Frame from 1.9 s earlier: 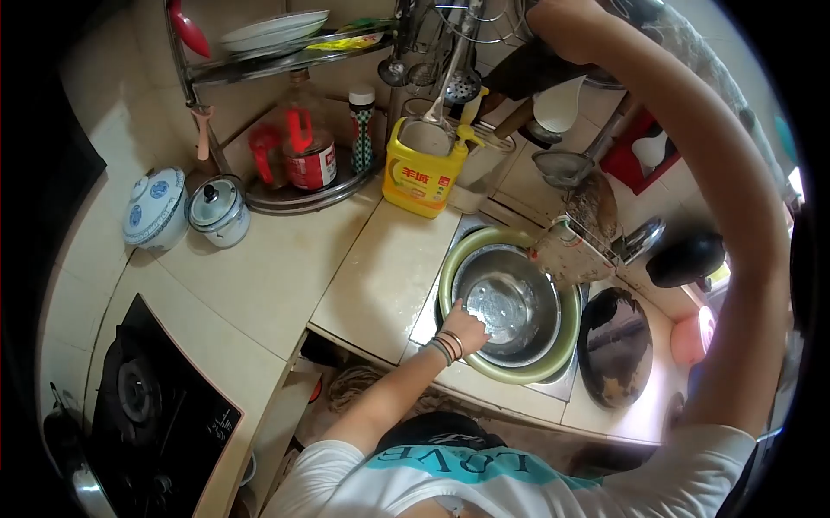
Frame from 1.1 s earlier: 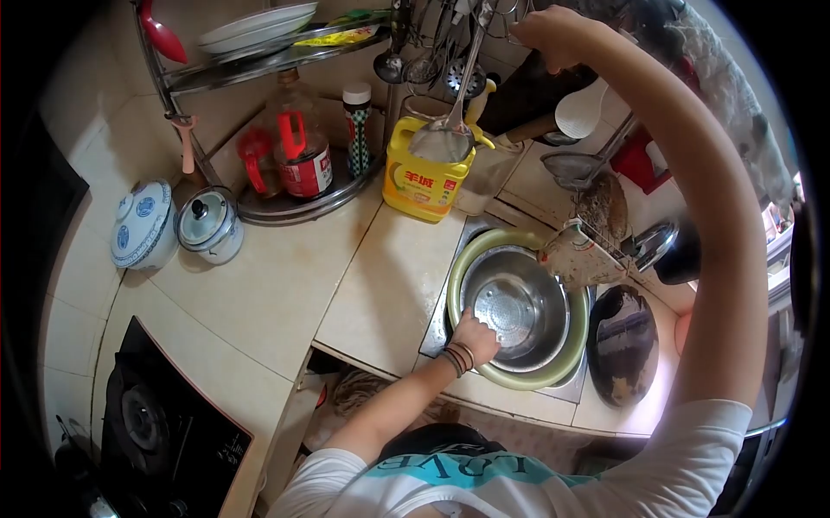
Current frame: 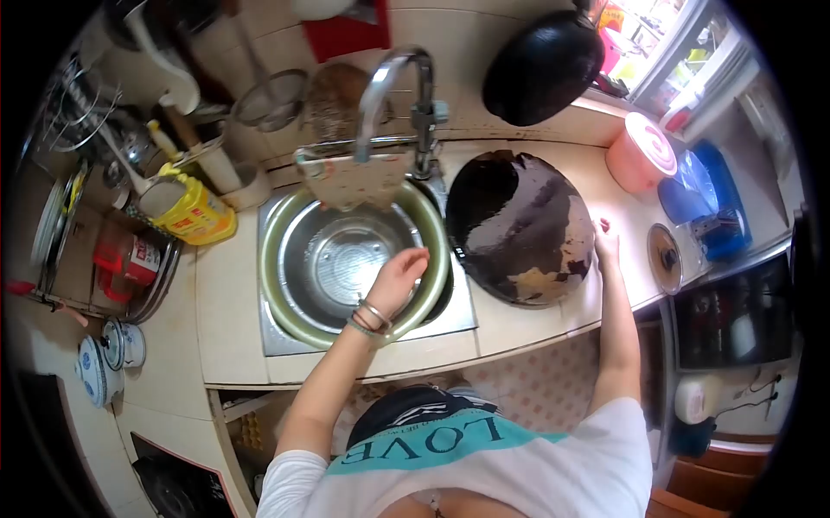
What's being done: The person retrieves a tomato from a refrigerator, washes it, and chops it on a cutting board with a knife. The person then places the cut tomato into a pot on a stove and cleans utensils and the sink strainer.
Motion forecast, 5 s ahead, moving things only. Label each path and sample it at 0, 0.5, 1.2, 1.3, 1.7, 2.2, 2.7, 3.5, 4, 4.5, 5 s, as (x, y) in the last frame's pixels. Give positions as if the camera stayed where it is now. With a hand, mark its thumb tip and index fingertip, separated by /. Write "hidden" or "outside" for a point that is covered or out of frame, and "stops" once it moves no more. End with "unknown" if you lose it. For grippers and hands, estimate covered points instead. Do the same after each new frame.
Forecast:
round dark wooden cutting board: (520, 229) (523, 231) (401, 275) (393, 270) (385, 265) (379, 272) (384, 266) (378, 273) (400, 355) (374, 467) (439, 394)
chrome faucet lever: (429, 168) (429, 168) (429, 168) (429, 168) (437, 140) (423, 159) (423, 155) (433, 149) (433, 149) (433, 149) hidden
left hand: (420, 263)/(422, 254) (454, 209)/(435, 201) (306, 258)/(308, 247) (304, 251)/(305, 242) (303, 247)/(305, 238) (302, 245)/(306, 236) (303, 241)/(307, 233) (305, 249)/(315, 252) (289, 356)/(284, 339) (310, 481)/(308, 473) (408, 427)/(406, 421)
right hand: (593, 219)/(598, 217) (602, 214)/(590, 206) (481, 249)/(485, 231) (475, 243)/(477, 228) (445, 121)/(438, 131) (415, 187)/(404, 194) (422, 184)/(418, 177) (458, 233)/(448, 240) (486, 300)/(467, 294) (416, 462)/(398, 451) (461, 399)/(461, 393)

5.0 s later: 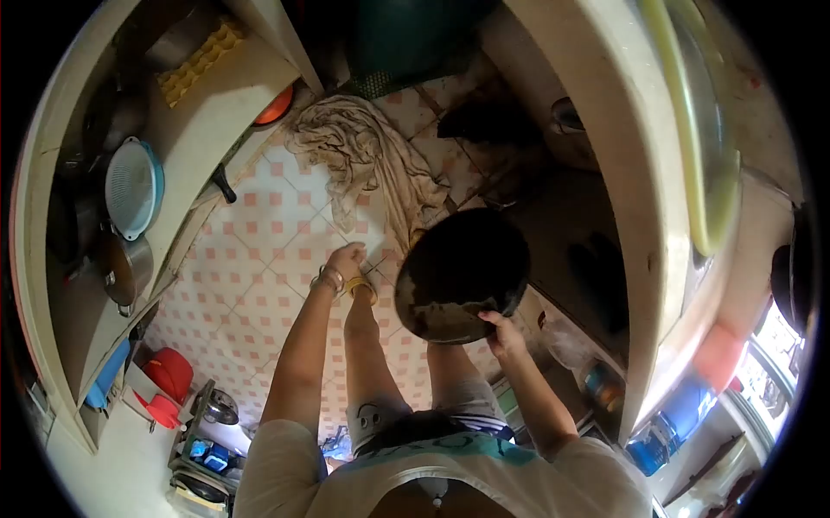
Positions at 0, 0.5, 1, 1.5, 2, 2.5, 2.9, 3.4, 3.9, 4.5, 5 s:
round dark wooden cutting board: (463, 276) (502, 250) (522, 211) (532, 198) (530, 193) (537, 194) (530, 193) hidden hidden hidden hidden
yellow-green plastic basin: (694, 123) (694, 123) (694, 123) (694, 123) (694, 123) (694, 123) (694, 123) (694, 123) (719, 102) (736, 74) hidden
stainless steel colander bowl: (713, 38) (713, 38) (713, 38) (713, 38) (713, 38) (713, 38) (713, 38) (713, 38) (693, 84) (707, 40) hidden
left hand: (357, 255)/(361, 246) (284, 309)/(287, 307) (292, 349)/(294, 350) (310, 331)/(311, 329) (313, 325)/(314, 321) (320, 331)/(321, 326) (320, 323)/(319, 317) (653, 46)/outside unknown
right hand: (481, 313)/(479, 304) (519, 267)/(520, 265) (553, 218)/(557, 216) (561, 207)/(569, 208) (552, 198)/(561, 202) (558, 200)/(572, 201) (522, 207)/(534, 199) (734, 272)/(736, 254) (683, 166)/(699, 162) (592, 66)/(582, 41) (655, 48)/outside

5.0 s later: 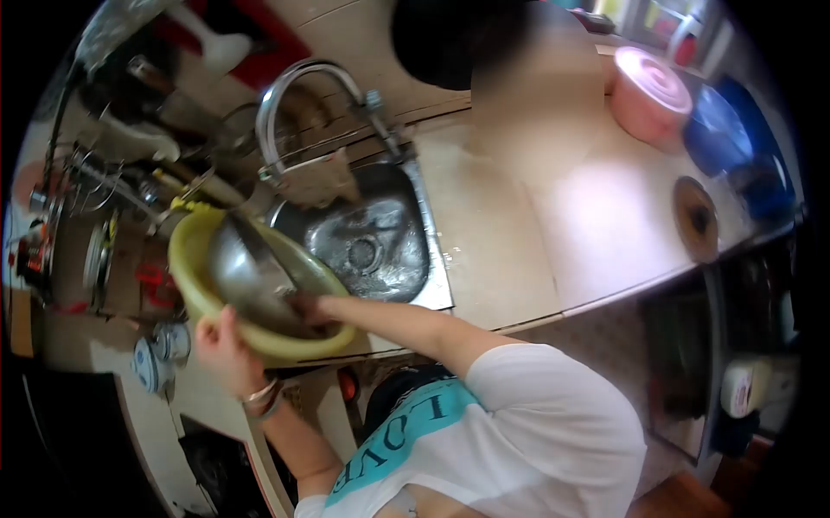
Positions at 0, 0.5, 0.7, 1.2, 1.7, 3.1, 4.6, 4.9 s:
yellow-green plastic basin: (259, 285) (275, 336) (271, 350) (269, 358) hidden hidden (255, 418) (278, 453)
stainless steel colander bowl: (259, 276) (277, 343) (273, 352) (270, 361) hidden hidden (258, 418) (279, 454)
left hand: (223, 310)/(223, 313) (241, 414)/(237, 406) (237, 428)/(244, 414) (240, 435)/(245, 421) unknown
right hand: (301, 338)/(281, 308) (534, 191)/(538, 169) (611, 163)/(633, 163) (480, 163)/(486, 139) (415, 225)/(404, 192) (515, 208)/(507, 174) (344, 241)/(339, 244) (364, 231)/(363, 234)

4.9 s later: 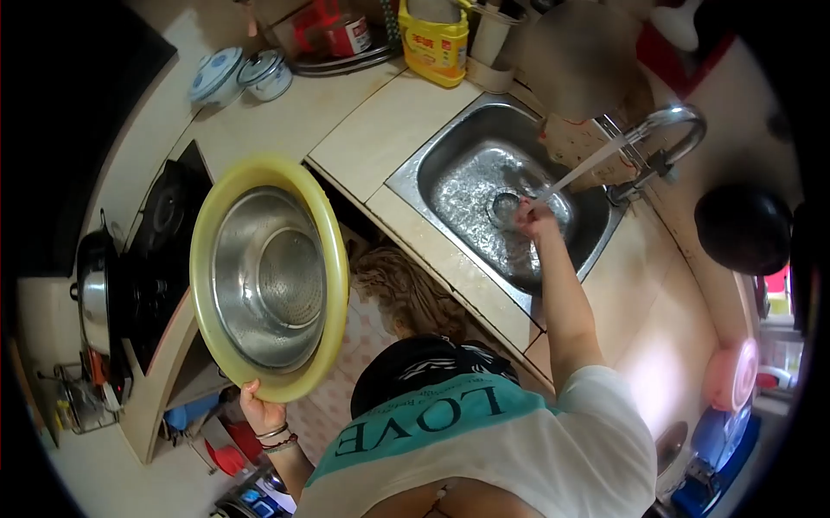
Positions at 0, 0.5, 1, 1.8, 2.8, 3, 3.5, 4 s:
yellow-green plastic basin: (270, 277) (281, 380) (298, 369) (438, 110) (322, 268) (299, 344) (304, 308) (294, 261)
stainless steel colander bowl: (268, 277) (284, 379) (302, 366) (451, 115) (330, 256) (305, 334) (306, 309) (293, 260)
chrome faucet lever: (635, 196) (635, 196) (635, 196) (635, 196) (635, 196) (635, 196) (655, 191) hidden
left hand: (254, 383)/(254, 359) (292, 457)/(283, 444) (299, 440)/(289, 427) (468, 123)/(454, 56) (255, 365)/(250, 342) (267, 429)/(265, 413) (297, 355)/(296, 353) (313, 284)/(323, 290)
right hand: (525, 196)/(522, 197) (579, 198)/(579, 195) (527, 233)/(527, 219) (421, 189)/(416, 189) (462, 276)/(470, 236) (604, 226)/(598, 217) (651, 191)/(651, 184) (530, 210)/(535, 212)

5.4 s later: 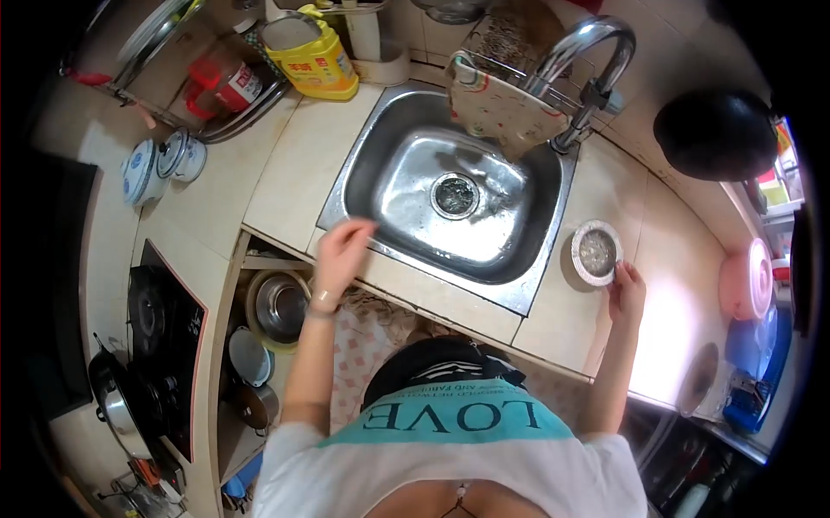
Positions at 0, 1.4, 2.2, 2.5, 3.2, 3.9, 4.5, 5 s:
wide-rimmed mesh sink strainer: (597, 253) (599, 273) (599, 273) (599, 272) (620, 272) (598, 268) (603, 271) (614, 302)
metal drain basket cup: (455, 196) (464, 197) (465, 197) (466, 196) (608, 235) (617, 272) (619, 273) (631, 279)
left hand: (365, 233)/(369, 231) (447, 221)/(447, 214) (457, 223)/(450, 213) (452, 214)/(448, 210) (576, 256)/(576, 249) (584, 278)/(597, 252) (583, 283)/(600, 253) (605, 294)/(631, 258)
right hand: (619, 262)/(617, 261) (620, 291)/(620, 291) (619, 292)/(619, 290) (619, 291)/(618, 289) (612, 253)/(602, 230) (602, 280)/(631, 264) (601, 282)/(631, 268) (609, 288)/(634, 272)

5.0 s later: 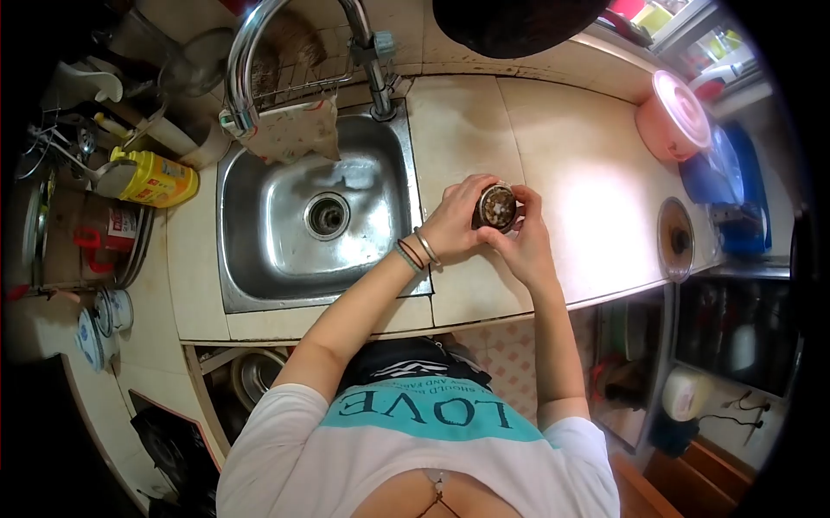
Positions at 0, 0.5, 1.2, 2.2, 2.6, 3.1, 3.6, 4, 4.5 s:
left hand: (494, 231)/(498, 179) (498, 227)/(504, 178) (498, 220)/(504, 176) (497, 213)/(501, 173) (495, 213)/(501, 172) (491, 217)/(497, 175) (489, 220)/(499, 182) stops
right hand: (488, 225)/(510, 191) (511, 210)/(515, 204) (518, 213)/(524, 209) (505, 215)/(510, 213) (502, 215)/(510, 213) (513, 215)/(520, 213) (510, 201)/(515, 194) stops

